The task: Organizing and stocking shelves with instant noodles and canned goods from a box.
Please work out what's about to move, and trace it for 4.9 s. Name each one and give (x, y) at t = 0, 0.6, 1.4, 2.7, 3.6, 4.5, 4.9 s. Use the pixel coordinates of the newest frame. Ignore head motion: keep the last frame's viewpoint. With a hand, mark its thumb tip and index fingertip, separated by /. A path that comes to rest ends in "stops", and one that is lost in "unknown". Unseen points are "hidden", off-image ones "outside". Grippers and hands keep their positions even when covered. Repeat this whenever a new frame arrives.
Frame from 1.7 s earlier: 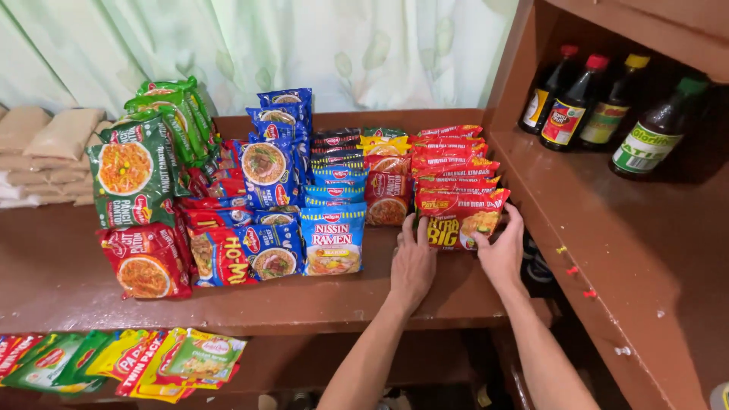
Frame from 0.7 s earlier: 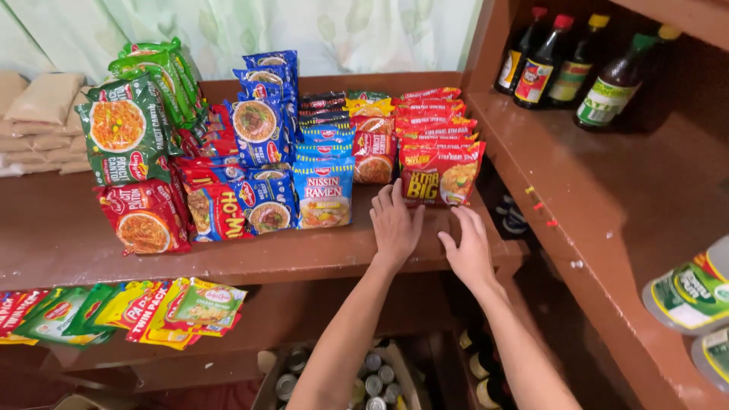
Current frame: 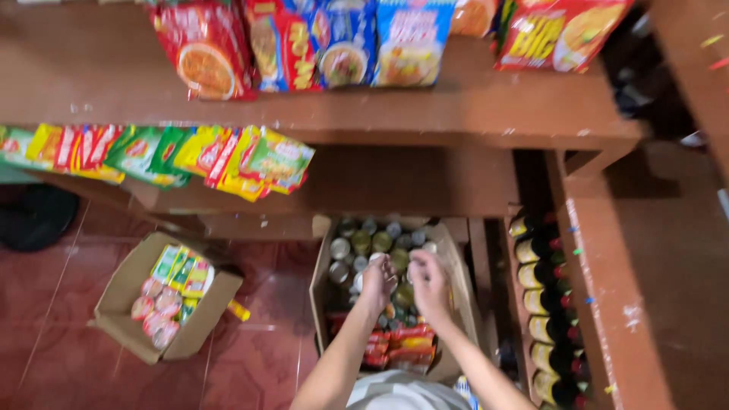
green Xtra Big noodle packs: hidden (357, 277) (355, 285) (414, 265) (528, 224) (632, 11) outside
left hand: (384, 256)/(388, 258) (372, 290)/(405, 297) (357, 312)/(360, 301) (407, 266)/(411, 251) (467, 214)/(467, 184) (543, 50)/(542, 20) (541, 27)/outside
right hand: (412, 264)/(412, 255) (404, 288)/(408, 281) (361, 298)/(366, 286) (463, 276)/(477, 258) (563, 193)/(546, 190) (568, 72)/(634, 22) (567, 49)/(631, 2)

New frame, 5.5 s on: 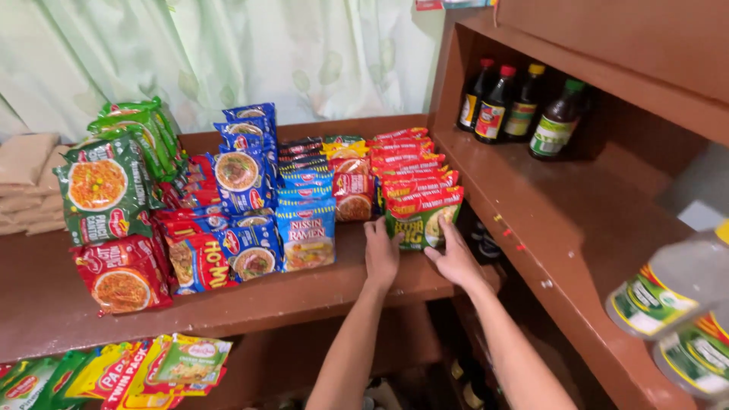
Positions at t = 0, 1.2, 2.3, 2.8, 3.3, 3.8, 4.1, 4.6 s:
left hand: (401, 234)/(384, 217) outside outside outside outside outside outside (317, 403)/(329, 397)
right hand: (427, 249)/(444, 215) outside outside outside outside outside outside (421, 384)/(416, 387)

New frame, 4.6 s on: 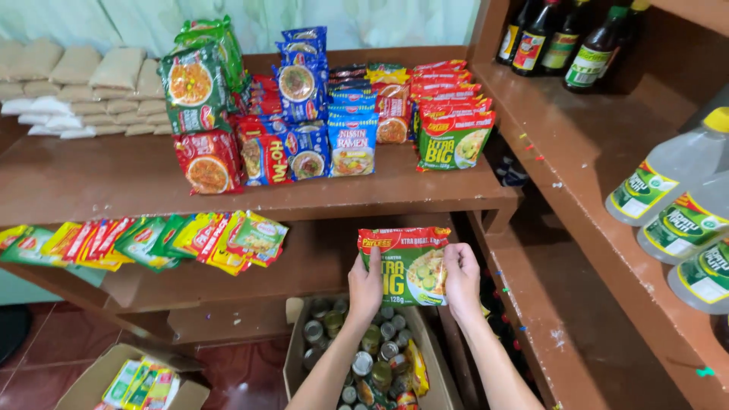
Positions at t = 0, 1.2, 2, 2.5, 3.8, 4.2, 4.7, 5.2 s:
green Xtra Big noodle packs: (404, 268) (449, 150) (452, 142) (462, 138) (453, 152) stops
left hand: (373, 249)/(379, 253) (422, 147)/(416, 138) (437, 143)/(419, 130) (445, 149)/(432, 128) (432, 182)/(436, 175) (362, 321)/(366, 319) (325, 400)/(323, 384) outside/(333, 403)
right hand: (448, 248)/(443, 252) (441, 168)/(471, 139) (440, 164)/(478, 135) (443, 151)/(483, 136) (451, 182)/(478, 165) (415, 304)/(427, 290) (363, 388)/(366, 379) (352, 408)/(364, 391)

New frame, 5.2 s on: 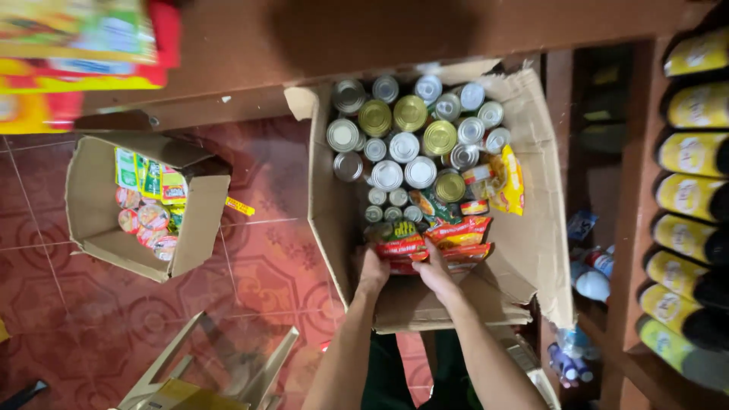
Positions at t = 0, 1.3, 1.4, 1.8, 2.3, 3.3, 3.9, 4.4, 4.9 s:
green Xtra Big noodle packs: (398, 241) outside outside hidden hidden hidden hidden hidden hidden
left hand: (385, 259)/(383, 240) outside outside unknown
right hand: (413, 263)/(427, 237) outside outside unknown

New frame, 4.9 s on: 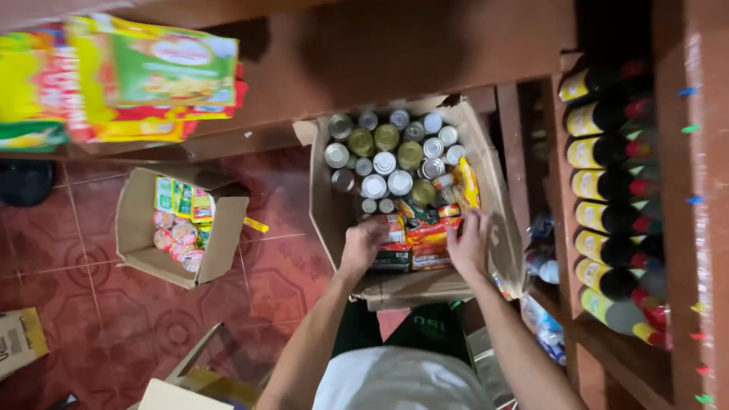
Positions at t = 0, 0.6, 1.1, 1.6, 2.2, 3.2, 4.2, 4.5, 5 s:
green Xtra Big noodle pack: (391, 260) (382, 256) (384, 256) (389, 231) (398, 212) hidden hidden hidden hidden
left hand: (385, 237)/(388, 229) (370, 269)/(365, 244) (371, 263)/(380, 250) (367, 229)/(352, 234) (358, 189)/(369, 176) unknown
right hand: (451, 229)/(465, 209) (395, 259)/(399, 240) (402, 269)/(402, 257) (408, 259)/(409, 252) (454, 278)/(439, 272) unknown

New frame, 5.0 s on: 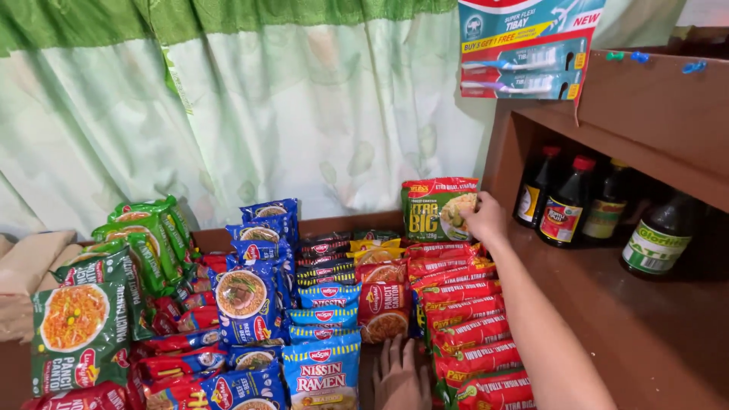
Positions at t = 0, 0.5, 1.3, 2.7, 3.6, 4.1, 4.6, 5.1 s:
green Xtra Big noodle pack: (440, 210) (433, 211) (390, 394) stops
left hand: (425, 370)/(408, 338) (413, 359)/(401, 334) outside outside outside outside outside outside
right hand: (461, 211)/(472, 199) (465, 216)/(472, 198) outside outside outside outside outside outside

